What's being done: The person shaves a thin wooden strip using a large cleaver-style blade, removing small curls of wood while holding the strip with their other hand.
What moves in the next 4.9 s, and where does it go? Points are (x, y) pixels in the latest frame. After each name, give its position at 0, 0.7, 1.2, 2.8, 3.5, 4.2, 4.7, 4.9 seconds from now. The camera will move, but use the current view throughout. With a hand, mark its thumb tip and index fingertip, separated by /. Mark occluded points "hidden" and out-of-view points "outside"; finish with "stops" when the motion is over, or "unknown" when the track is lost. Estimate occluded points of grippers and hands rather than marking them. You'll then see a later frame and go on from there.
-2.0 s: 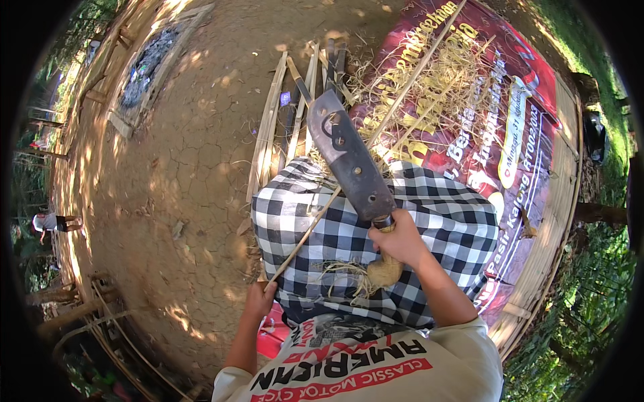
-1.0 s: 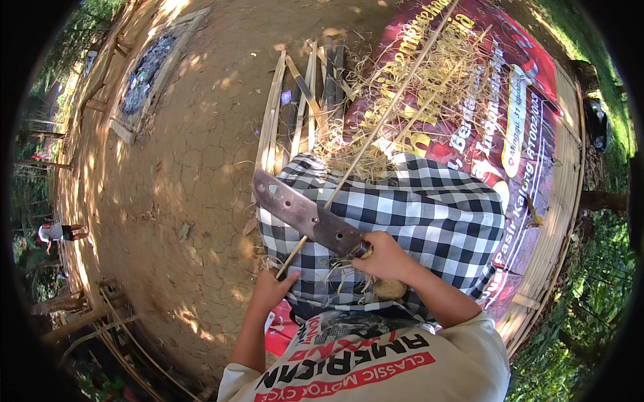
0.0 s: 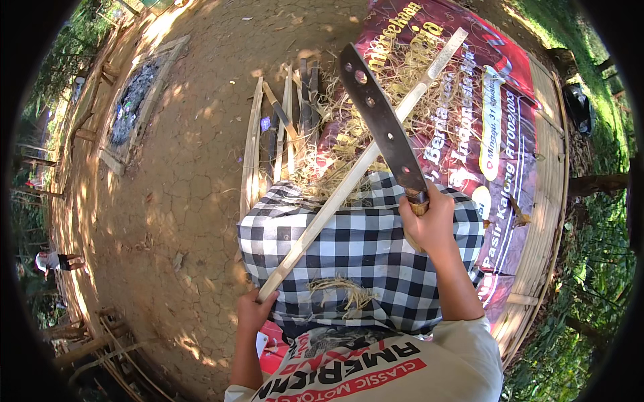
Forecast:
large cleaver with wooden handle: (392, 143) (341, 214) (400, 138) (358, 175) (477, 111) (357, 173) (318, 225) (304, 238)
long thin bamboo strip: (364, 163) (365, 164) (370, 177) (360, 156) (372, 141) (339, 162) (343, 178) (341, 180)
left hand: (276, 294)/(266, 298) (275, 302)/(270, 306) (277, 302)/(267, 303) (274, 296)/(269, 303) (271, 292)/(266, 297) (266, 318)/(260, 320) (268, 322)/(268, 327) (268, 322)/(266, 323)
right hand: (404, 198)/(412, 185) (381, 227)/(382, 206) (424, 169)/(430, 159) (398, 176)/(400, 165) (471, 148)/(474, 146) (392, 181)/(396, 168) (356, 222)/(356, 211) (342, 237)/(341, 226)

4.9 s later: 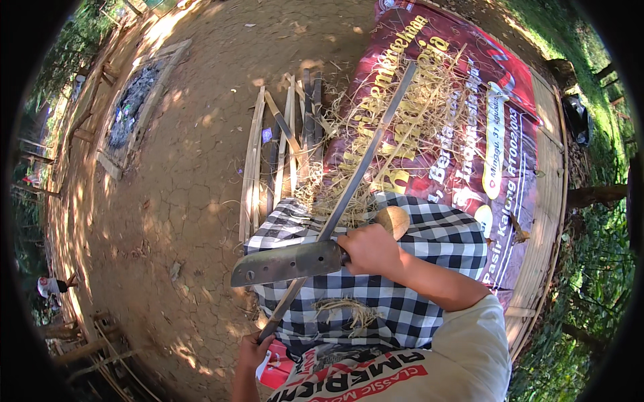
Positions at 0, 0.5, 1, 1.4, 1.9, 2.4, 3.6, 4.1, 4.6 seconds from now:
large cleaver with wooden handle: (312, 259) (364, 175) (356, 187) (343, 190) (359, 188) (439, 133) (423, 172) (408, 186) (420, 178)
long thin bamboo strip: (346, 197) (345, 200) (339, 200) (337, 193) (339, 196) (332, 174) (369, 189) (375, 189) (382, 194)
left hand: (272, 337)/(270, 339) (275, 333)/(266, 337) (271, 334)/(262, 339) (271, 334)/(263, 340) (268, 333)/(259, 340) (272, 327)/(269, 328) (283, 313)/(269, 319) stops
right hand: (350, 258)/(349, 247) (398, 189)/(402, 185) (390, 202)/(395, 196) (381, 205)/(383, 198) (393, 189)/(398, 182) (433, 164)/(435, 170) (420, 223)/(424, 215) (408, 235)/(416, 232) (409, 234)/(419, 220)

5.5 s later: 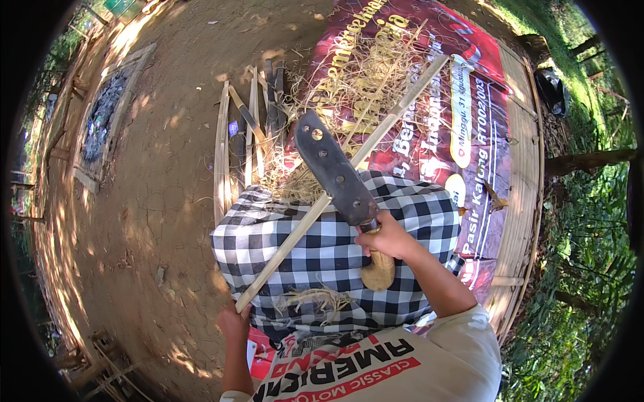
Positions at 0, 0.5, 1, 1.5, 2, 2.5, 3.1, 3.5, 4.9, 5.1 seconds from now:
large cleaver with wooden handle: (344, 184) (342, 193) (339, 181) (329, 185) (337, 184) (395, 157) (368, 170) (361, 175) (374, 153) (381, 162)
long thin bamboo strip: (344, 178) (348, 180) (343, 160) (335, 153) (338, 160) (348, 165) (333, 169) (345, 152) (345, 152) (348, 165)
left hand: (251, 303)/(238, 304) (250, 303)/(238, 305) (254, 302)/(243, 304) (255, 300)/(246, 305) (258, 306)/(246, 307) (256, 294)/(242, 297) (255, 283)/(238, 291) (251, 283)/(238, 290) (247, 283)/(235, 289) (245, 284)/(232, 289)
right hand: (358, 242)/(362, 232) (361, 248)/(364, 240) (363, 243)/(365, 231) (340, 252)/(344, 243) (345, 247)/(349, 240) (384, 217)/(390, 214) (362, 228)/(368, 224) (357, 235)/(362, 232) (370, 214)/(376, 206) (377, 221)/(384, 211)

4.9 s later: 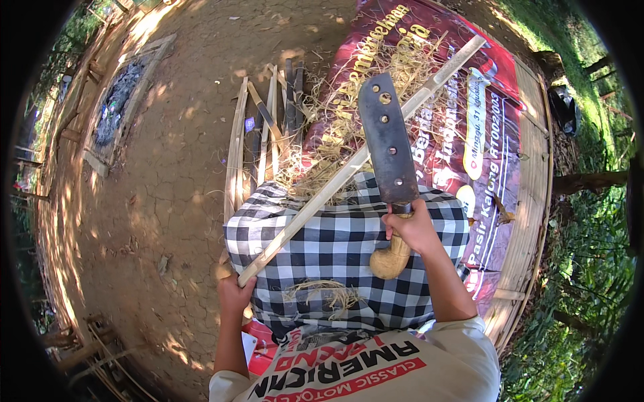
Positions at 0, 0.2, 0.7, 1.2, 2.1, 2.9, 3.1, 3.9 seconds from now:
large cleaver with wooden handle: (392, 159) (398, 168) (382, 169) (378, 163) (371, 166) (338, 190) (359, 163) (306, 225)
right hand: (384, 218)/(390, 210) (390, 225)/(398, 216) (387, 226)/(390, 220) (388, 224)/(391, 217) (378, 226)/(382, 220) (354, 248)/(357, 240) (361, 225)/(367, 218) (332, 268)/(334, 266)

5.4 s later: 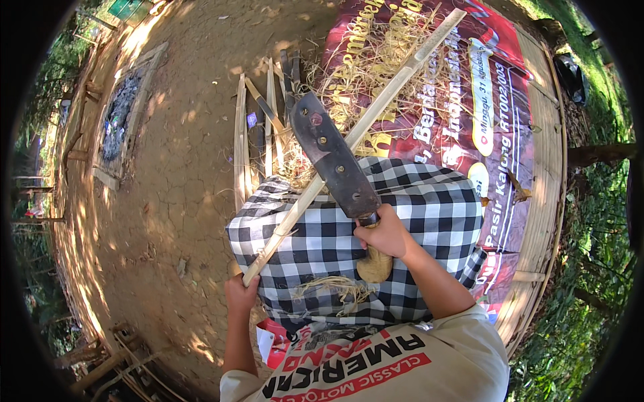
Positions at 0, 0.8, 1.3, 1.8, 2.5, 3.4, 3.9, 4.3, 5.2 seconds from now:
large cleaver with wooden handle: (342, 174) (341, 173) (344, 180) (347, 173) (335, 192) (331, 191) (331, 192) (326, 194) (330, 181)
long thin bamboo strip: (350, 143) (355, 144) (360, 156) (364, 150) (357, 154) (360, 148) (360, 146) (362, 139) (342, 136)
right hand: (358, 229)/(361, 226) (359, 229)/(361, 225) (364, 236)/(366, 230) (368, 230)/(371, 223) (357, 241)/(358, 236) (356, 245)/(357, 240) (357, 244)/(358, 239) (356, 248)/(357, 243) (346, 243)/(348, 238)

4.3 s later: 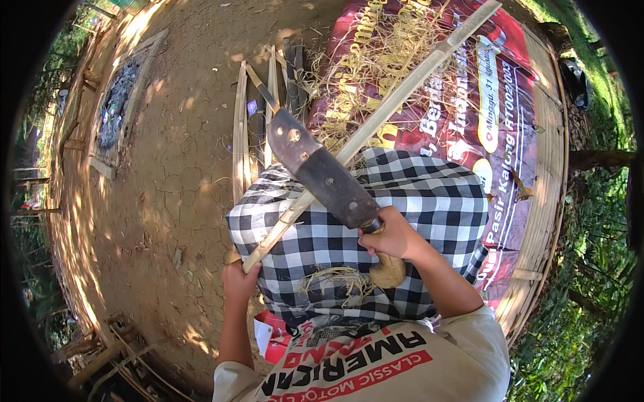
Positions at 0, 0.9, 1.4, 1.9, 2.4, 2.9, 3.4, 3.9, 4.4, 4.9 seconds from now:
large cleaver with wooden handle: (333, 185) (337, 172) (320, 194) (314, 206) (321, 196) (315, 213) (328, 187) (310, 215) (306, 216) (312, 201)
long thin bamboo strip: (368, 131) (348, 127) (347, 132) (355, 134) (348, 130) (350, 132) (350, 128) (351, 130) (346, 130) (337, 129)
right hand: (362, 242)/(363, 237) (352, 236)/(354, 231) (347, 245)/(348, 240) (343, 255)/(344, 250) (349, 252)/(350, 245) (345, 263)/(346, 257) (347, 248)/(348, 243) (345, 264)/(342, 256) (337, 262)/(338, 258) (342, 257)/(341, 249)

